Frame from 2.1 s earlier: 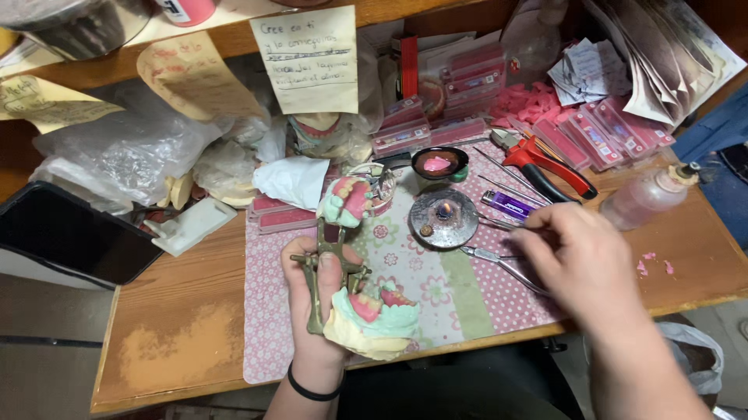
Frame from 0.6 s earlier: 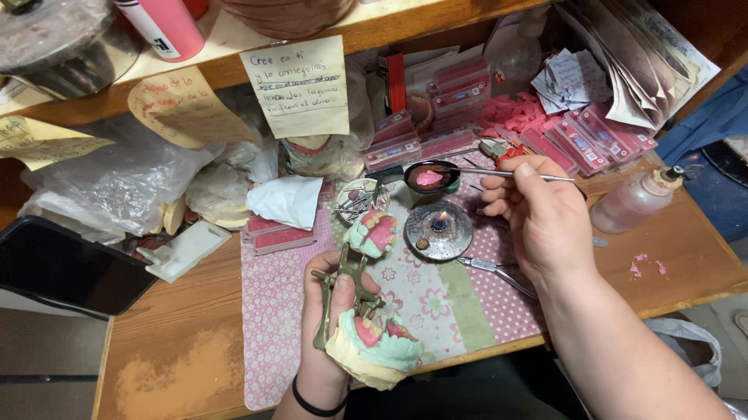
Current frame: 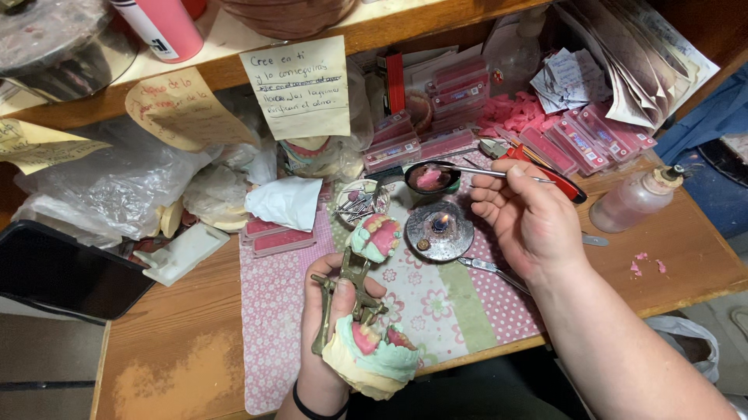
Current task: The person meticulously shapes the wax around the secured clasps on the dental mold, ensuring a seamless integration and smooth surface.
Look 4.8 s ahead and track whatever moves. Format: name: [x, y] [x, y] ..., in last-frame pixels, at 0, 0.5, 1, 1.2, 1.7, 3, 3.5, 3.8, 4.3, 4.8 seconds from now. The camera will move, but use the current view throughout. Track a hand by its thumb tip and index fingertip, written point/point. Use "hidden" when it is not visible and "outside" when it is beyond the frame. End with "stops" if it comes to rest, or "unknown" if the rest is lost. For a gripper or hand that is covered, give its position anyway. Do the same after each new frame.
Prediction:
metal wax spatula: [491, 173] [513, 191] [502, 216] [500, 216] [481, 238] [499, 187] [511, 202] [498, 217] [468, 252] [466, 264]
right hand: [510, 170]/[496, 167] [531, 188]/[515, 183] [522, 211]/[508, 209] [523, 213]/[508, 209] [499, 233]/[486, 232] [513, 179]/[499, 179] [524, 196]/[505, 196] [521, 211]/[505, 212] [478, 248]/[463, 243] [477, 266]/[459, 261]

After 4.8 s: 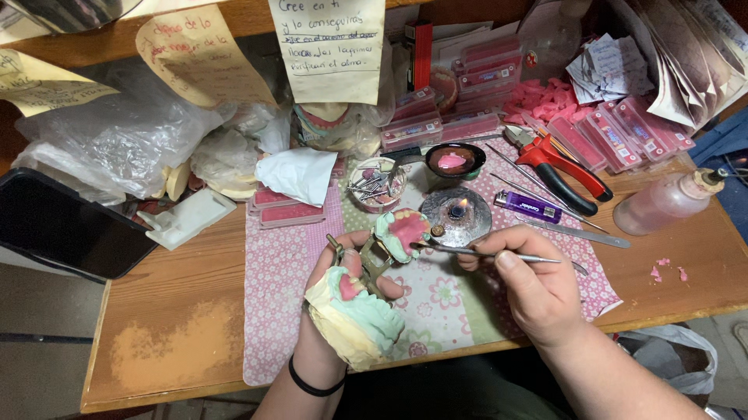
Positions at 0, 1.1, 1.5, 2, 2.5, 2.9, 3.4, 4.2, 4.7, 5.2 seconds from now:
metal wax spatula: [489, 253] [481, 275] [482, 271] [482, 266] [490, 267] [547, 184] [544, 176] [506, 234] [508, 241] [530, 215]
left hand: [356, 264]/[366, 242] [335, 254]/[362, 238] [340, 260]/[362, 240] [353, 273]/[363, 244] [344, 265]/[362, 237] [348, 275]/[366, 235] [345, 273]/[379, 238] [347, 272]/[382, 243] [346, 273]/[385, 240] [348, 269]/[379, 239]
right hand: [500, 256]/[481, 250] [490, 287]/[473, 277] [493, 285]/[470, 271] [492, 278]/[471, 266] [501, 278]/[480, 267] [565, 178]/[539, 174] [564, 169]/[541, 168] [524, 229]/[505, 231] [523, 241]/[507, 240] [549, 208]/[525, 208]

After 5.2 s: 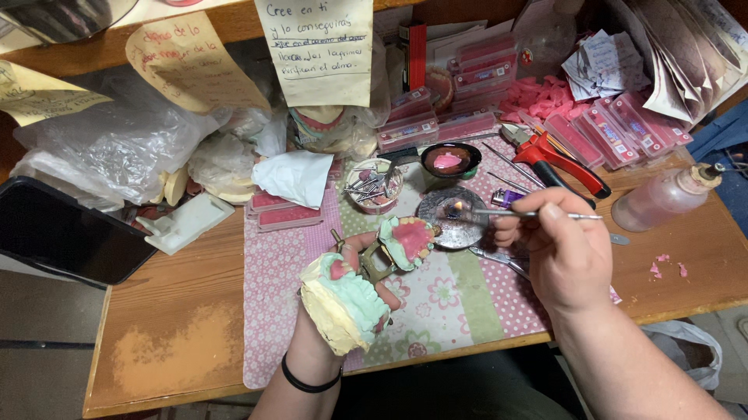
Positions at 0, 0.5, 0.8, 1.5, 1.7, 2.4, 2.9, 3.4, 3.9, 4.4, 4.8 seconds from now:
metal wax spatula: [525, 213] [523, 207] [524, 207] [525, 207] [530, 210] [500, 278] [496, 265] [496, 259] [480, 273] [483, 284] [478, 297]
left hand: [345, 270]/[377, 240] [342, 273]/[379, 240] [342, 281]/[380, 238] [340, 280]/[383, 236] [341, 278]/[383, 236] [329, 272]/[372, 237] [333, 269]/[370, 237] stops
right hand: [543, 206]/[520, 207] [537, 192]/[525, 199] [540, 192]/[525, 200] [540, 193]/[524, 201] [547, 197]/[528, 202] [504, 284]/[482, 278] [505, 274]/[482, 260] [506, 264]/[481, 253] [487, 284]/[463, 267] [491, 297]/[467, 284] [480, 313]/[461, 297]

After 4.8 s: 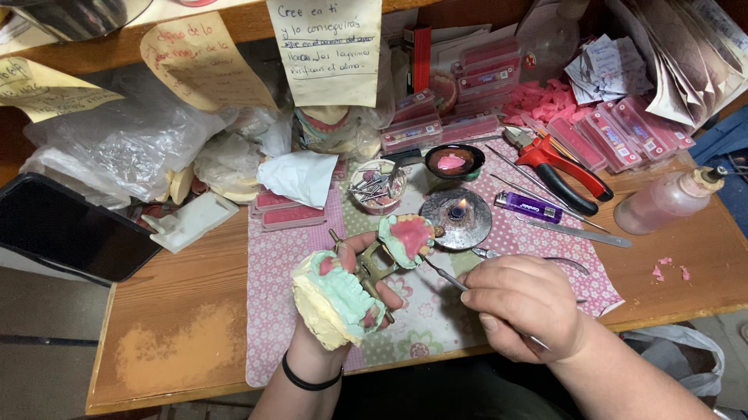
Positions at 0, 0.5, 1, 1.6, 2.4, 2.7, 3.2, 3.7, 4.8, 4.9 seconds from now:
metal wax spatula: [483, 300] [538, 179] [530, 209] [485, 266] [480, 267] [486, 262] [484, 260] [474, 264] [531, 210] [530, 210]
right hand: [485, 316]/[465, 300] [558, 168]/[532, 171] [552, 198]/[522, 199] [497, 268]/[472, 264] [489, 278]/[466, 264] [495, 269]/[474, 259] [491, 268]/[472, 257] [480, 274]/[463, 261] [546, 196]/[527, 205] [544, 196]/[526, 205]

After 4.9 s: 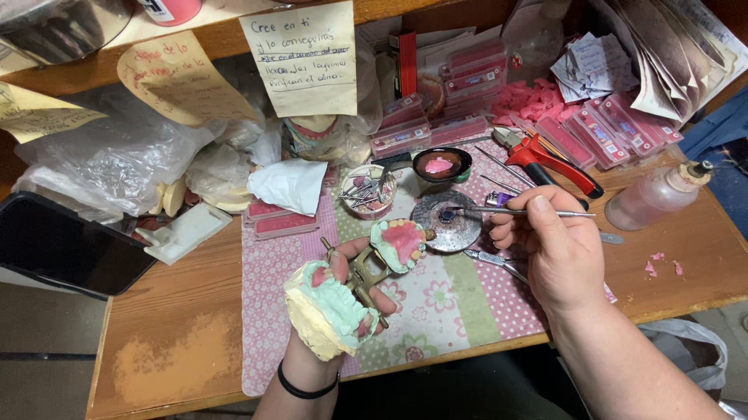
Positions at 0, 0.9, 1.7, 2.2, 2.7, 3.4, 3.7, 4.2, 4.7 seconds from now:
metal wax spatula: [520, 211] [475, 298] [478, 301] [482, 295] [483, 295] [468, 281] [472, 273] [462, 276] [462, 278]
left hand: [330, 274]/[366, 243] [334, 259]/[369, 245] [322, 260]/[367, 242] [326, 259]/[367, 242] [317, 261]/[369, 243] [333, 274]/[368, 242] [329, 270]/[369, 243] [333, 271]/[369, 242] [336, 276]/[370, 242]
right hand: [533, 197]/[516, 206] [475, 315]/[460, 296] [477, 311]/[463, 299] [482, 305]/[468, 293] [481, 305]/[468, 293] [467, 300]/[449, 274] [471, 288]/[454, 265] [462, 290]/[444, 270] [462, 295]/[443, 275]

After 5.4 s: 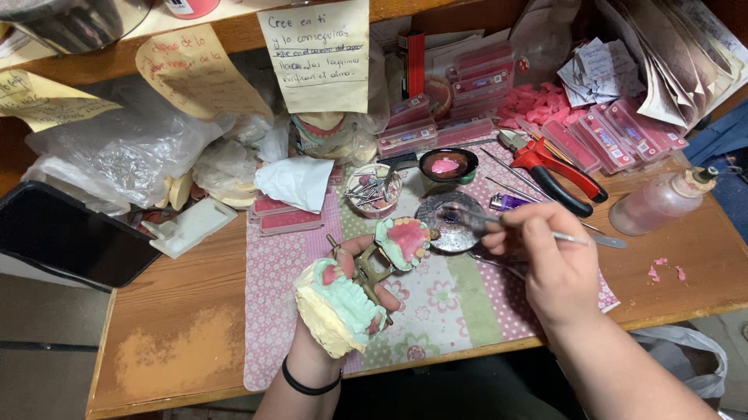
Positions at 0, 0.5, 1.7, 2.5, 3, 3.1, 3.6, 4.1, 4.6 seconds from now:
metal wax spatula: [514, 225] [523, 219] [524, 219] [526, 221] [476, 255] [472, 257] [476, 265] [470, 258] [519, 225]
left hand: [338, 272]/[372, 240] [339, 275]/[371, 242] [338, 276]/[375, 240] [342, 279]/[376, 240] [348, 281]/[379, 242] [348, 281]/[377, 243] [347, 278]/[377, 241] [349, 279]/[377, 242] [353, 276]/[374, 242]
right hand: [531, 217]/[507, 220] [538, 204]/[519, 210] [541, 204]/[521, 211] [543, 210]/[523, 215] [482, 260]/[461, 253] [478, 260]/[458, 254] [486, 264]/[463, 263] [476, 263]/[456, 255] [515, 214]/[500, 219]

